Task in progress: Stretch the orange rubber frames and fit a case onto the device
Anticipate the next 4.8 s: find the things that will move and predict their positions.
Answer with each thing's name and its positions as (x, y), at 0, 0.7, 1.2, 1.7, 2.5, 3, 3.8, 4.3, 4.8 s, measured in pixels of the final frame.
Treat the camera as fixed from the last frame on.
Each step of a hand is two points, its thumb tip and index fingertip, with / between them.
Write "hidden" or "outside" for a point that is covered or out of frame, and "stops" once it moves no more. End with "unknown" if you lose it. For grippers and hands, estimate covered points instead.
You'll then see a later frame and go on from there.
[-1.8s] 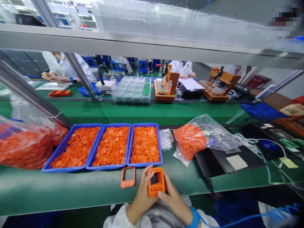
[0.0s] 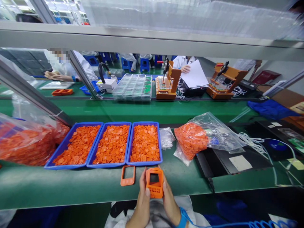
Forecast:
left hand: (146, 186)/(144, 171) (146, 188)/(145, 171) (147, 192)/(145, 173) (151, 193)/(146, 174) (160, 204)/(146, 166) (158, 203)/(146, 168) (150, 195)/(144, 172) (154, 192)/(148, 164) (152, 194)/(145, 169)
right hand: (165, 180)/(158, 167) (167, 182)/(160, 169) (169, 184)/(163, 169) (166, 180)/(162, 167) (169, 182)/(164, 169) (169, 182)/(162, 169) (169, 181)/(161, 169) (168, 178)/(161, 167) (170, 178)/(164, 168)

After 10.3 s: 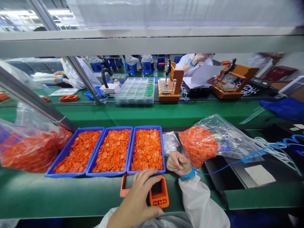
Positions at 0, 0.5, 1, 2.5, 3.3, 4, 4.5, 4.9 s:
orange rubber frame: hidden hidden hidden (158, 158) (155, 147) stops
right hand: (180, 160)/(178, 165) (181, 158)/(180, 164) (180, 152)/(180, 157) (168, 152)/(152, 152) (161, 139)/(151, 134) (163, 140)/(153, 138) stops

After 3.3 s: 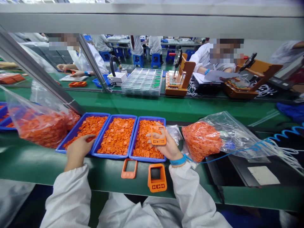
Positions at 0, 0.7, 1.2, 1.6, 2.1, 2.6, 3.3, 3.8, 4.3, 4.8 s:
orange rubber frame: (159, 136) (159, 137) (159, 137) (159, 137) (155, 139) (154, 142) (154, 143) (157, 141) stops
left hand: (95, 138)/(94, 137) (96, 140)/(94, 139) (96, 138)/(96, 136) (88, 135)/(87, 134) (143, 141)/(141, 141) (148, 140)/(145, 142) (149, 138)/(153, 137) (137, 138)/(138, 139) (123, 140)/(124, 140) (137, 144)/(138, 141)
right hand: (165, 128)/(155, 124) (167, 129)/(157, 127) (167, 129)/(156, 127) (167, 129)/(155, 127) (161, 141)/(157, 131) (159, 147)/(157, 134) (153, 154)/(158, 138) (161, 149)/(159, 133) (164, 146)/(159, 129) (162, 148)/(158, 129)

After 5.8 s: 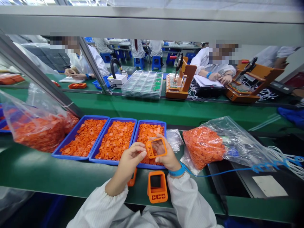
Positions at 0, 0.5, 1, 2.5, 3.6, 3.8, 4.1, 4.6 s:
orange rubber frame: (156, 148) (156, 151) (163, 142) (160, 144) (157, 148) (156, 153) (135, 174) (129, 176)
left hand: (147, 151)/(146, 152) (150, 149)/(148, 142) (150, 155)/(153, 153) (148, 146)/(146, 145) (151, 153)/(151, 143) (147, 161)/(152, 161) (133, 188)/(138, 184) (130, 185)/(132, 181)
right hand: (156, 164)/(157, 135) (153, 167)/(155, 142) (163, 151)/(164, 132) (154, 157)/(162, 136) (154, 165)/(158, 139) (158, 170)/(151, 141) (161, 154)/(150, 140) (162, 148)/(153, 143)

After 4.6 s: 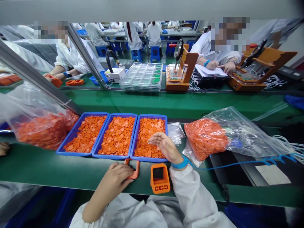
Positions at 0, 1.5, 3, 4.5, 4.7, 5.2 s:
left hand: (134, 178)/(135, 174) (157, 163)/(152, 166) (152, 161)/(149, 163) (152, 162)/(138, 159) (152, 158)/(138, 157) (150, 154)/(136, 154)
right hand: (163, 142)/(154, 137) (151, 160)/(149, 163) (150, 158)/(149, 161) (148, 159)/(148, 163) (148, 158)/(147, 161) (149, 156)/(150, 160)

